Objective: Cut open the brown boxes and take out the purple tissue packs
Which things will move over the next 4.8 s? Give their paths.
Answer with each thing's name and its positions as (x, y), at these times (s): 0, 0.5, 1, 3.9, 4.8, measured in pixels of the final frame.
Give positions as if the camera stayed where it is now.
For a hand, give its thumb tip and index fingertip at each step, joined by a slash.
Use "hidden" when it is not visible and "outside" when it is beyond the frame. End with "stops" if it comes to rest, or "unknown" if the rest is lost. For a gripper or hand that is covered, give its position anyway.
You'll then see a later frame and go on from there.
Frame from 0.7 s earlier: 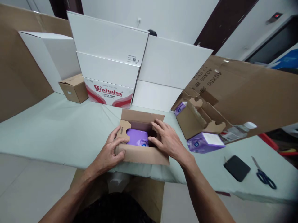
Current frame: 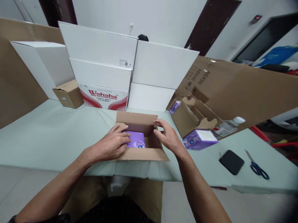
brown cardboard box: (139, 139) (139, 140) (138, 142) (143, 149) (143, 149)
purple tissue pack: (136, 140) (136, 140) (136, 140) (137, 137) (148, 125)
left hand: (124, 144)/(131, 144) (114, 137)/(111, 127) (113, 139)/(111, 130) (136, 132)/(131, 130) (137, 118)/(138, 117)
right hand: (155, 130)/(151, 123) (165, 134)/(163, 133) (164, 135)/(159, 134) (147, 133)/(150, 138) (153, 140)/(163, 112)

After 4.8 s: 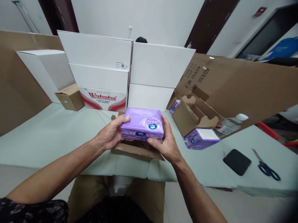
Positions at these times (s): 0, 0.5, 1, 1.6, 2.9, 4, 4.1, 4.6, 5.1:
brown cardboard box: (137, 147) (133, 139) (117, 115) (117, 115) (117, 115) (134, 129) (137, 131) (271, 191) (245, 173)
purple tissue pack: (142, 124) (126, 111) (129, 117) (141, 125) (144, 128) (91, 121) (92, 122) (122, 132) (133, 142)
left hand: (132, 117)/(134, 117) (113, 109)/(117, 101) (115, 116)/(117, 108) (115, 121)/(125, 114) (120, 126)/(125, 118) (73, 124)/(74, 110) (73, 125)/(74, 111) (109, 133)/(111, 126) (123, 140)/(125, 134)
right hand: (147, 138)/(158, 111) (153, 146)/(145, 145) (148, 142)/(145, 130) (143, 141)/(161, 122) (146, 144)/(163, 125) (153, 143)/(147, 140) (157, 142)/(151, 142) outside (256, 194)/(247, 191)

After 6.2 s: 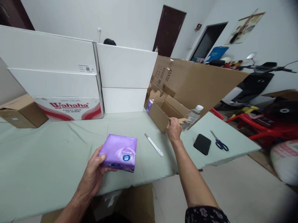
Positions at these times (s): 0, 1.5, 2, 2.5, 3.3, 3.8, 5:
brown cardboard box: (168, 115) (158, 107) stops
purple tissue pack: (119, 152) (175, 131) (171, 126) (167, 122) stops
brown cardboard box: (23, 112) (23, 112) (23, 112) (23, 112) (46, 149) (110, 148) (115, 144)
white utility knife: (154, 145) (154, 145) (154, 145) (154, 145) (154, 145) (154, 145) (148, 141)
left hand: (107, 153)/(110, 145) (113, 166)/(112, 162) (89, 158)/(89, 154) (20, 141)/outside (30, 166)/(19, 150) (91, 169)/(91, 140) (89, 146)/(86, 131)
right hand: (169, 121)/(167, 117) (170, 136)/(179, 130) unknown

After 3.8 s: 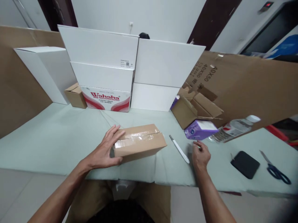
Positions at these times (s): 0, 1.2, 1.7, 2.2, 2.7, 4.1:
white utility knife: (180, 149) (174, 145) (174, 137) (167, 135) (168, 135) (131, 130)
left hand: (122, 157)/(124, 132) (122, 136)/(118, 123) (122, 138)/(117, 123) (124, 138)/(118, 122) (125, 139)/(120, 120) (122, 139)/(123, 125)
right hand: (192, 144)/(191, 142) (177, 149)/(177, 148) (173, 141)/(170, 140) (167, 142)/(167, 139) (169, 141)/(166, 139) (142, 130)/(139, 131)

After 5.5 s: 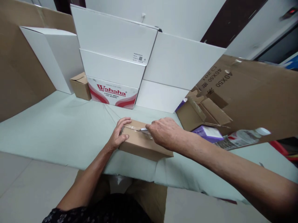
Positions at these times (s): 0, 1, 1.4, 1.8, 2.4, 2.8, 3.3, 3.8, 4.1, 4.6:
white utility knife: (144, 130) (153, 132) (168, 136) (185, 139) (184, 144) (185, 142) (193, 154) stops
left hand: (128, 135)/(131, 122) (127, 136)/(132, 124) (127, 136)/(131, 124) (127, 135)/(131, 124) (126, 135)/(128, 119) (128, 135)/(124, 117) (126, 143)/(125, 135) (122, 142)/(121, 138) (122, 143)/(123, 143) (121, 146)/(122, 145)
right hand: (153, 130)/(151, 133) (159, 132)/(158, 135) unknown

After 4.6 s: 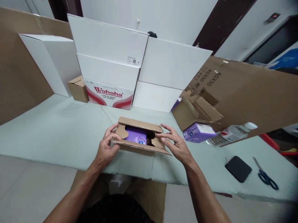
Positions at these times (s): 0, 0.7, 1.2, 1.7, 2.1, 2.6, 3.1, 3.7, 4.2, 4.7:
purple tissue pack: (136, 137) (136, 137) (136, 137) (136, 137) (136, 137) (136, 137) (136, 137) (132, 134) (128, 133) (129, 133)
left hand: (118, 144)/(119, 143) (112, 139)/(120, 141) (116, 130)/(118, 131) (129, 131)/(133, 133) (127, 127)/(125, 131) (120, 135)/(123, 129) (120, 133)/(124, 126) (119, 135)/(124, 125) stops
right hand: (161, 137)/(156, 136) (149, 128)/(152, 116) (155, 130)/(155, 114) (158, 128)/(156, 116) (163, 126)/(160, 117) (166, 128)/(165, 121) (142, 134)/(140, 131) (140, 138)/(143, 135) (135, 132)/(136, 133) (135, 136)/(141, 136)

